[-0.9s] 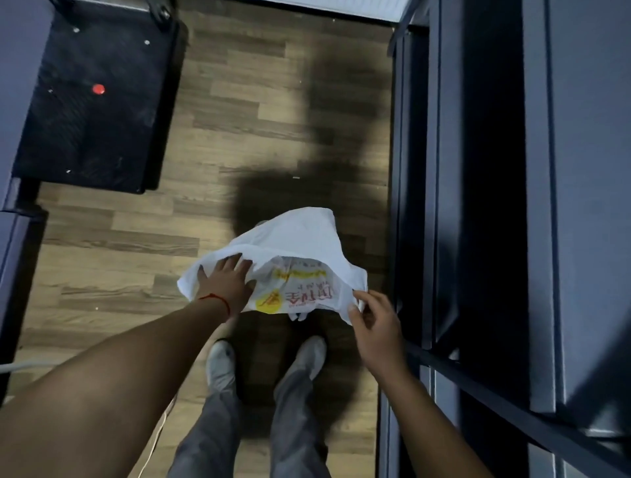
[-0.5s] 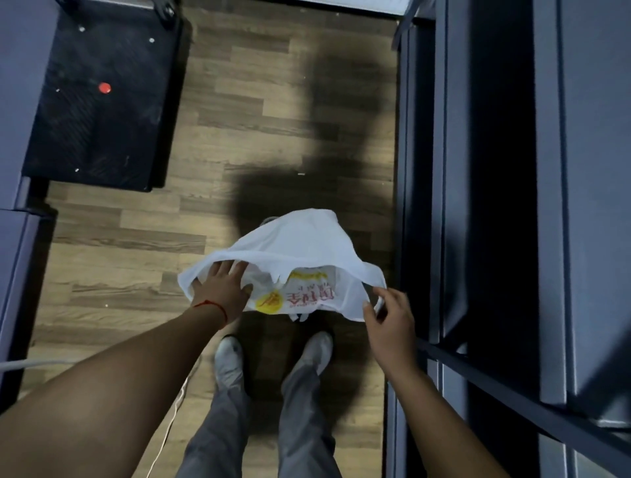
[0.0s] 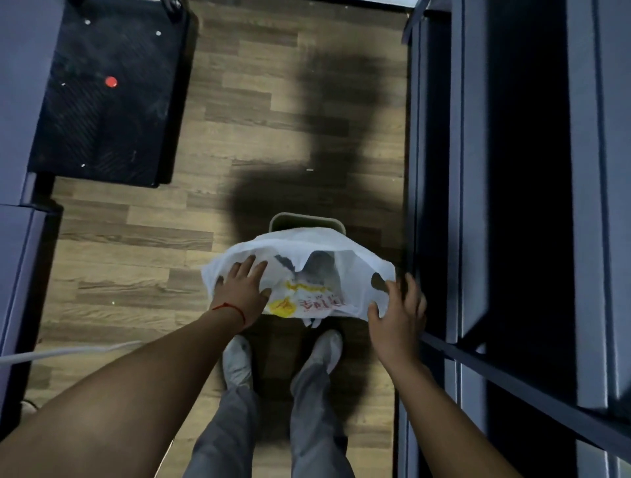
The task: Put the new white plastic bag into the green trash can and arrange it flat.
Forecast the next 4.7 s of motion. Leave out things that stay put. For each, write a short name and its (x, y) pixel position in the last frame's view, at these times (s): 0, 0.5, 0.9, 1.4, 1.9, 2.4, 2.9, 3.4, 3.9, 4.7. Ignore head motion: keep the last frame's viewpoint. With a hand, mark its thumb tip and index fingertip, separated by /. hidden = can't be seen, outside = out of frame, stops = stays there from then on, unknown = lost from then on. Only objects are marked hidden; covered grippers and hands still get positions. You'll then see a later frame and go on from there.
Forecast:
white plastic bag with red and yellow print: (304, 273) (306, 258) (309, 253) (307, 243) (304, 249) (303, 261) (304, 258) (304, 251) (309, 254) (305, 257)
left hand: (270, 286)/(264, 257) (279, 261)/(272, 235) (291, 261)/(282, 229) (295, 238)/(282, 209) (285, 265)/(279, 223) (272, 296)/(279, 247) (272, 293)/(279, 247) (272, 286)/(276, 240) (276, 285)/(279, 243) (274, 291)/(278, 247)
right hand: (371, 304)/(387, 282) (334, 269)/(328, 252) (343, 266)/(333, 236) (323, 255)/(327, 219) (327, 277)/(340, 234) (329, 298)/(336, 247) (332, 293)/(340, 251) (342, 301)/(348, 253) (346, 283)/(349, 251) (337, 291)/(349, 252)

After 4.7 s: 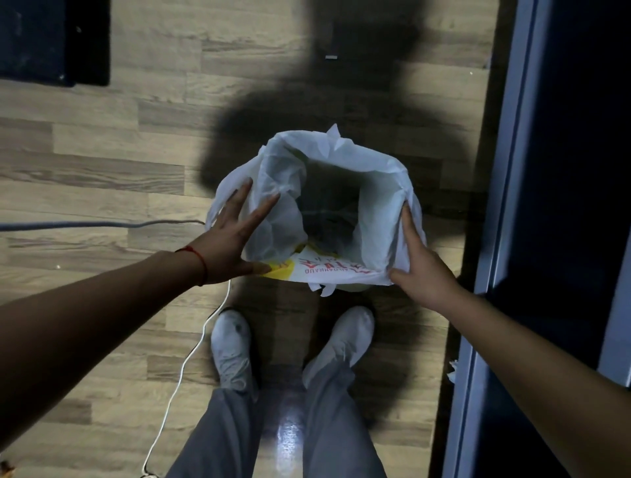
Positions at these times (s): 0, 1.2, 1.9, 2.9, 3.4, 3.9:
white plastic bag with red and yellow print: (323, 209) (323, 219) (326, 220) (325, 202) (325, 196) (339, 205)
left hand: (268, 268)/(272, 190) (273, 287)/(275, 202) (267, 274)/(283, 212) (302, 213)/(291, 170) (306, 212)/(290, 167) (302, 212)/(288, 166)
right hand: (380, 269)/(407, 200) (361, 282)/(399, 208) (373, 281)/(392, 223) (298, 232)/(310, 188) unknown

